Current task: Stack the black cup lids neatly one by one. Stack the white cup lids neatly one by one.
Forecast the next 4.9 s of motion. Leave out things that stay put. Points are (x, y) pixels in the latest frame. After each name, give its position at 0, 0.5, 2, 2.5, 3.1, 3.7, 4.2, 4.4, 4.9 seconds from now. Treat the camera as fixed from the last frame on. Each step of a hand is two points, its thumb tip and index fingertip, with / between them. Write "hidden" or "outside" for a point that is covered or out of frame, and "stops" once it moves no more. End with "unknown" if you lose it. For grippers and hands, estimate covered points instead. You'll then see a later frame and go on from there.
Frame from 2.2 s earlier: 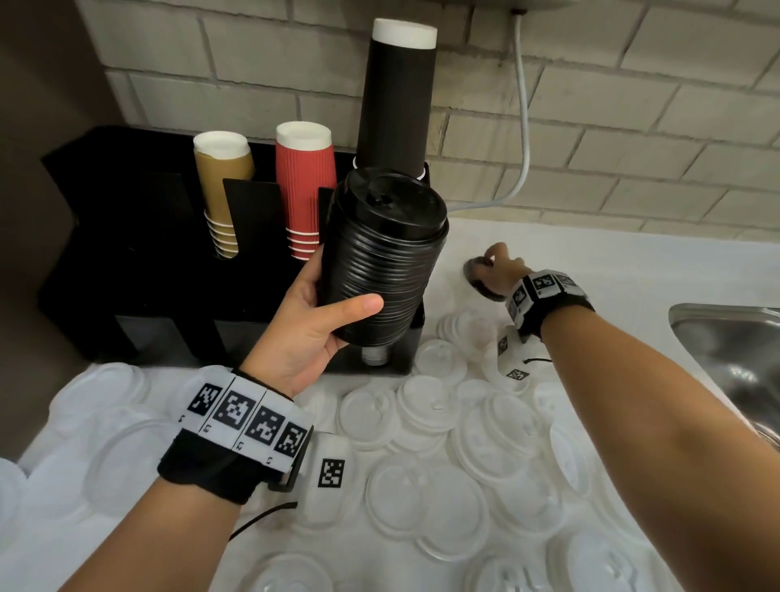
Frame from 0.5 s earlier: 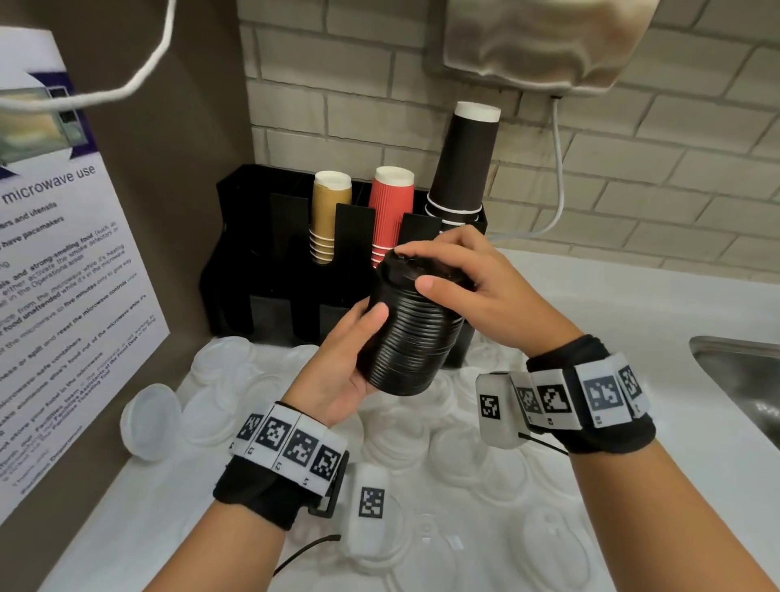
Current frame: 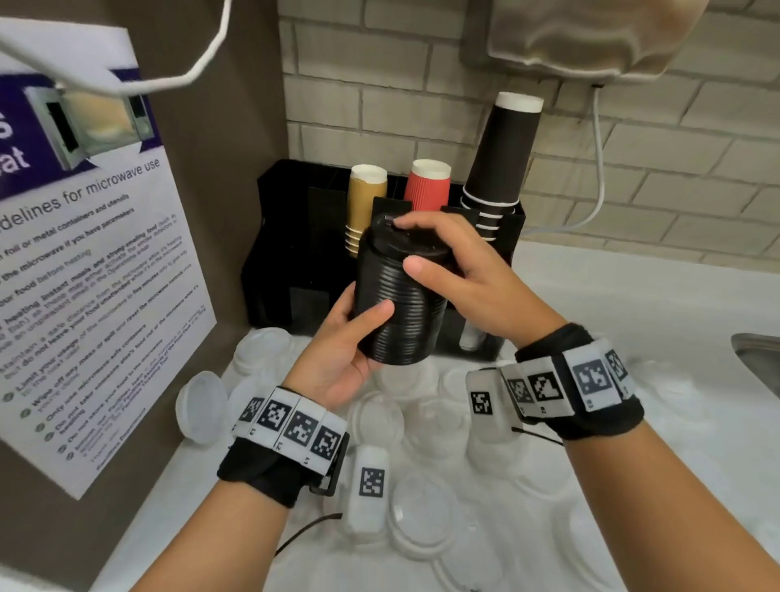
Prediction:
stack of black cup lids: (402, 295) (287, 222) (235, 185) (270, 211) (331, 281) (241, 435) (231, 441) (227, 441) (185, 402)
left hand: (388, 303)/(391, 275) (277, 230)/(285, 207) (229, 200)/(239, 182) (273, 227)/(274, 207) (354, 305)/(319, 218) (284, 327)/(237, 340) (279, 339)/(234, 350) (271, 342)/(222, 354) (318, 309)/(304, 318)
right hand: (408, 257)/(398, 223) (346, 430)/(318, 414) (260, 407)/(225, 377) (336, 297)/(318, 239) (372, 319)/(341, 277) (283, 450)/(249, 397) (258, 445)/(252, 394) (261, 436)/(258, 409) (364, 279)/(356, 281)

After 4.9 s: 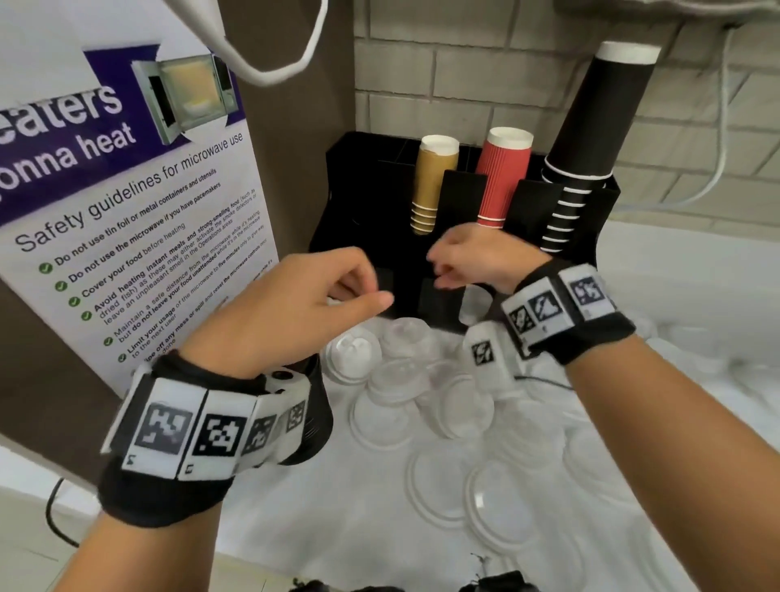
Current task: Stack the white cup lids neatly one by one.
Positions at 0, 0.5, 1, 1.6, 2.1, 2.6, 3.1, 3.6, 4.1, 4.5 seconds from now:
stack of white cup lids: (475, 305) (472, 308) (477, 270) (439, 281) (441, 307) (392, 290) (390, 301) (406, 304) (419, 308) (446, 318)
white cup lid: (441, 485) (441, 485) (441, 485) (441, 485) (441, 485) (441, 485) (441, 485) (440, 486) (457, 307) (458, 309)
white cup lid: (501, 504) (501, 504) (501, 504) (501, 504) (501, 504) (504, 513) (529, 446) hidden hidden hidden
left hand: (395, 291)/(378, 298) (414, 263)/(421, 272) (423, 268)/(433, 273) (475, 291)/(436, 217) (476, 296)/(456, 248) (414, 267)/(394, 232) (416, 271)/(397, 239) (422, 276)/(419, 247) (431, 280)/(416, 236) (449, 265)/(445, 241)
right hand: (433, 259)/(424, 261) (459, 311)/(464, 287) (488, 252)/(491, 244) (453, 299)/(439, 261) (440, 342)/(442, 253) (455, 546)/(440, 457) (510, 432)/(486, 353) (466, 500)/(398, 448) (453, 341)/(461, 260) (451, 337)/(454, 259)

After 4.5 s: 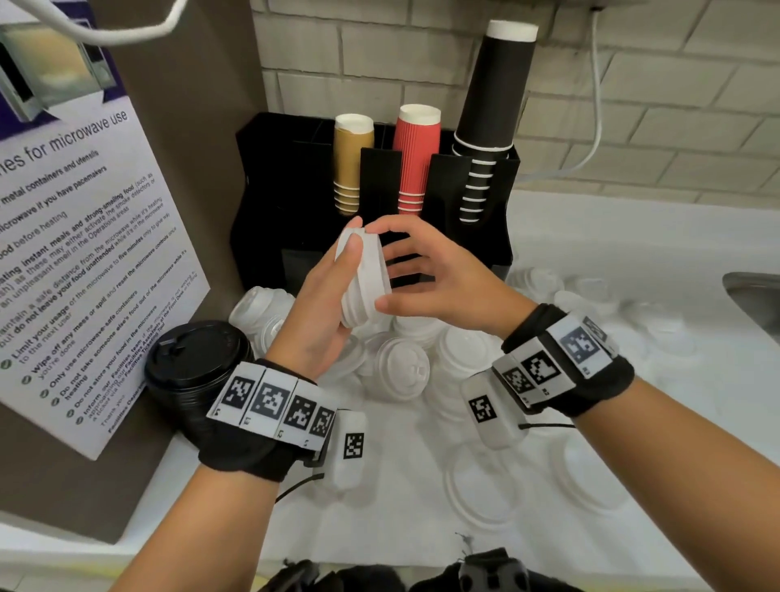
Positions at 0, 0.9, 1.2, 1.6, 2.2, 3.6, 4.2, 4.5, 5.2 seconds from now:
stack of white cup lids: (358, 281) (347, 277) (357, 277) (367, 287) (377, 282) (271, 245) (300, 256) (335, 277) (358, 281)
white cup lid: (483, 485) (483, 485) (482, 496) (421, 302) (394, 281) hidden hidden hidden hidden
white cup lid: hidden hidden hidden hidden hidden (342, 383) (349, 298) (371, 278) (374, 279)
left hand: (361, 233)/(362, 214) (368, 261)/(357, 238) (385, 260)/(371, 233) (384, 249)/(382, 237) (381, 238)/(385, 214) (287, 212)/(281, 194) (299, 224)/(303, 193) (340, 246)/(333, 216) (369, 252)/(357, 218)
right hand: (374, 303)/(369, 229) (485, 508)/(426, 441) (524, 524)/(445, 475) (419, 336)/(422, 270) (391, 300)/(391, 236) (336, 410)/(311, 360) (337, 305)/(322, 265) (372, 280)/(369, 241) (369, 288)/(374, 235)

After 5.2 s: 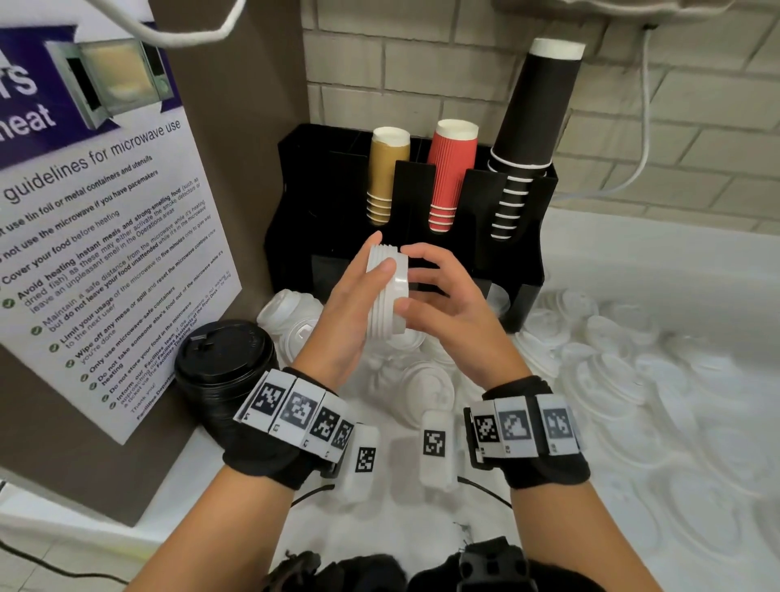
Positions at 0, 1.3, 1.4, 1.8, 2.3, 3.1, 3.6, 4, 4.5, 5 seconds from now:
stack of white cup lids: (383, 292) (266, 233) (266, 234) (270, 236) (266, 233) (267, 234) (264, 236) (265, 238) (302, 253) (345, 264)
white cup lid: hidden hidden hidden hidden hidden hidden (345, 378) (348, 376) (358, 260) (370, 263)
left hand: (395, 265)/(387, 229) (286, 208)/(273, 185) (287, 207)/(275, 184) (287, 210)/(279, 186) (285, 204)/(277, 183) (284, 206)/(277, 181) (282, 207)/(272, 182) (280, 212)/(273, 185) (322, 225)/(305, 205) (361, 231)/(355, 207)
right hand: (393, 300)/(402, 248) (315, 363)/(281, 336) (305, 370)/(273, 332) (314, 366)/(290, 342) (296, 364)/(306, 317) (316, 397)/(299, 332) (334, 396)/(302, 329) (337, 392)/(310, 329) (358, 273)/(347, 228) (367, 276)/(368, 213)

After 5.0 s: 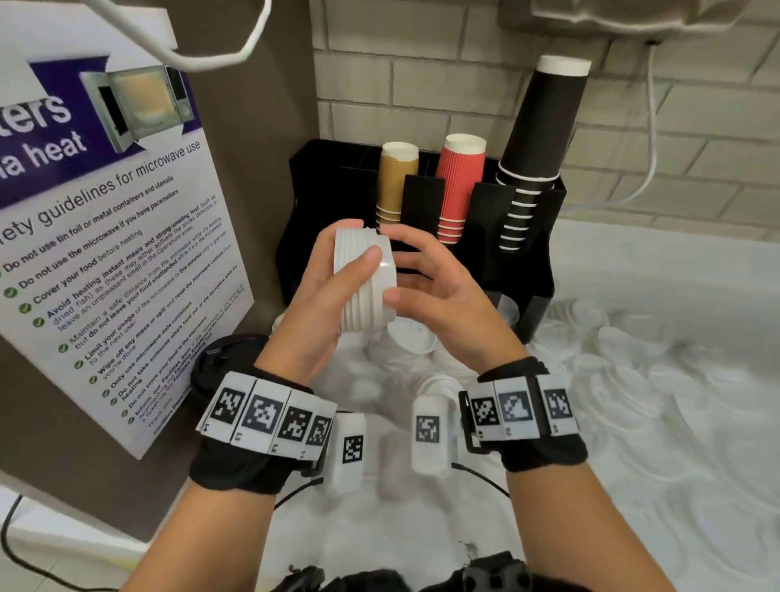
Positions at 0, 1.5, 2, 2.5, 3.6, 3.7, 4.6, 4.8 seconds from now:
stack of white cup lids: (360, 280) (282, 246) (278, 246) (287, 246) (320, 251) (336, 259) (402, 292) (394, 290)
white cup lid: hidden hidden (283, 319) (288, 325) (376, 293) (393, 264) (424, 293) (415, 290)
left hand: (377, 248)/(369, 223) (300, 222)/(282, 194) (297, 224)/(281, 195) (307, 224)/(290, 194) (339, 230)/(321, 202) (352, 235)/(336, 210) (422, 271)/(415, 243) (421, 274)/(406, 242)

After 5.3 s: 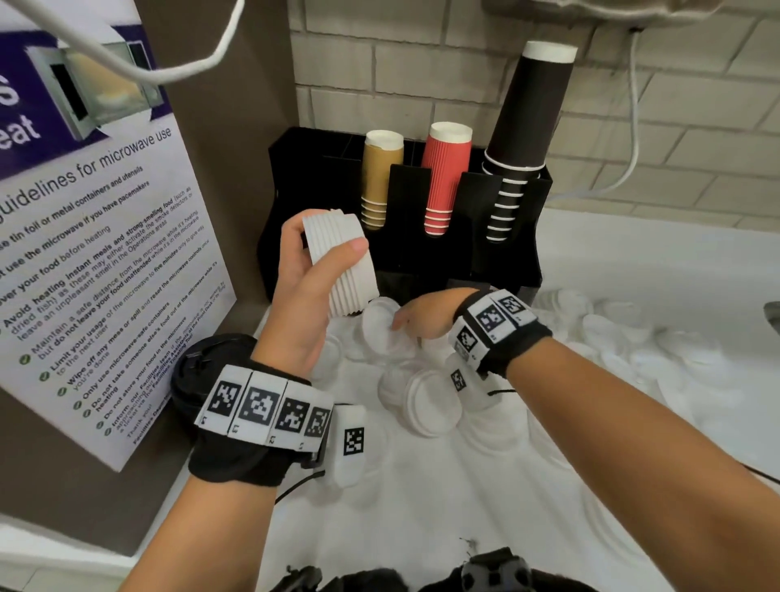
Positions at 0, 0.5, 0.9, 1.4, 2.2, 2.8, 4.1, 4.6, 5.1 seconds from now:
stack of white cup lids: (341, 262) (336, 262) (335, 266) (356, 283) (394, 298) (348, 278) (348, 275) (366, 282) (368, 278)
white cup lid: (390, 343) (390, 343) (378, 344) (396, 268) (420, 296) hidden hidden hidden hidden
small white cup lid: (433, 403) (433, 403) (433, 403) (433, 403) (433, 403) (426, 397) (390, 340) stops
left hand: (356, 244)/(335, 212) (349, 241)/(328, 212) (347, 244)/(328, 216) (370, 262)/(353, 236) (412, 279)/(399, 246) (359, 261)/(335, 230) (358, 254)/(334, 224) (376, 260)/(353, 232) (379, 257)/(357, 228)
right hand: (405, 328)/(401, 322) (386, 346)/(406, 336) (373, 369)/(365, 324) (398, 280)/(390, 234) (416, 312)/(412, 248) (424, 425)/(378, 374) (433, 422)/(395, 357) (387, 415)/(384, 366) (420, 398)/(390, 371)

